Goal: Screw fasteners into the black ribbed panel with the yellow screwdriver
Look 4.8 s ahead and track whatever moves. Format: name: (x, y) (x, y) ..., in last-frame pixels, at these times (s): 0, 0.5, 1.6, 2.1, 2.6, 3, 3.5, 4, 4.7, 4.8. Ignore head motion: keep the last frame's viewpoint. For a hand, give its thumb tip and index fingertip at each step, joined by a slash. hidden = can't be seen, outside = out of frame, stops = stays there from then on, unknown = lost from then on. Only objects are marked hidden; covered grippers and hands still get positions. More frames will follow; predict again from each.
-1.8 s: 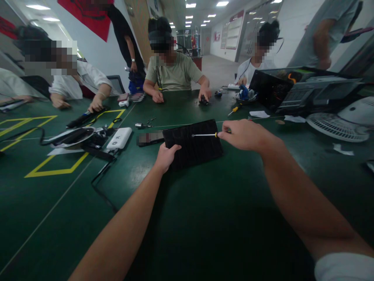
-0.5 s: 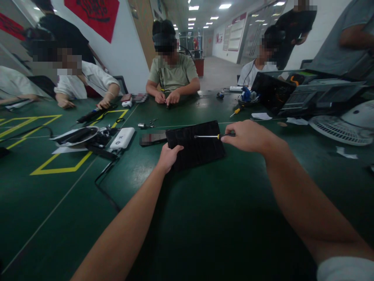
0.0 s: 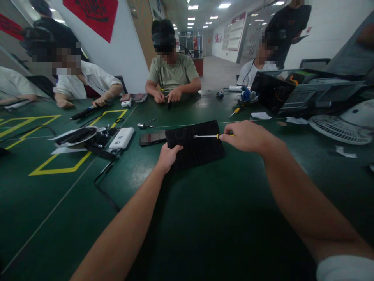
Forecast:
black ribbed panel: (195, 144) (195, 144) (195, 144) (195, 144) (195, 145) (195, 144) (196, 145) (206, 142) (223, 134) (230, 133)
yellow and black screwdriver: (217, 136) (218, 137) (217, 136) (218, 135) (217, 136) (216, 137) (215, 141) (189, 150) (231, 163) (243, 160)
right hand: (220, 137)/(226, 139) (226, 140)/(227, 137) (224, 140)/(226, 138) (222, 137)/(227, 139) (221, 135)/(229, 142) (224, 140)/(227, 136) (222, 138)/(227, 141) (200, 155)/(208, 152) (235, 155)/(237, 153) (242, 153)/(245, 152)

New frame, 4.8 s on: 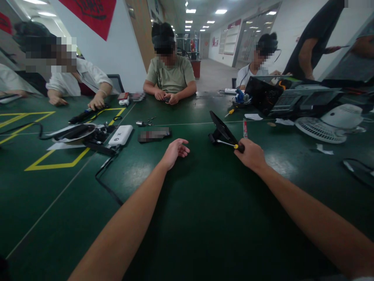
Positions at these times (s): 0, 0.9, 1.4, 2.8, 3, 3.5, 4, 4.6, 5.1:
black ribbed panel: (225, 131) (242, 131) (242, 131) (276, 127) (280, 131) (264, 111) (192, 156) (193, 180) (205, 191)
yellow and black screwdriver: (234, 146) (277, 135) (271, 136) stops
small black mounting bracket: (215, 137) (242, 132) (242, 132) (242, 132) (242, 132) (242, 132) (242, 132) (236, 132) (200, 147)
left hand: (183, 141)/(187, 144) (184, 142)/(188, 144) (184, 142)/(188, 145) (183, 140)/(188, 144) (183, 140)/(188, 144) (185, 141)/(188, 143) (185, 145)/(186, 144) (184, 160)/(190, 155) (201, 169)/(202, 161)
right hand: (236, 149)/(238, 148) (279, 141)/(284, 139) (264, 139)/(269, 130) (271, 137)/(276, 132) (275, 137)/(281, 133) (254, 138)/(255, 138) (197, 181)/(191, 163) (233, 134)/(239, 130) (203, 153)/(199, 141)

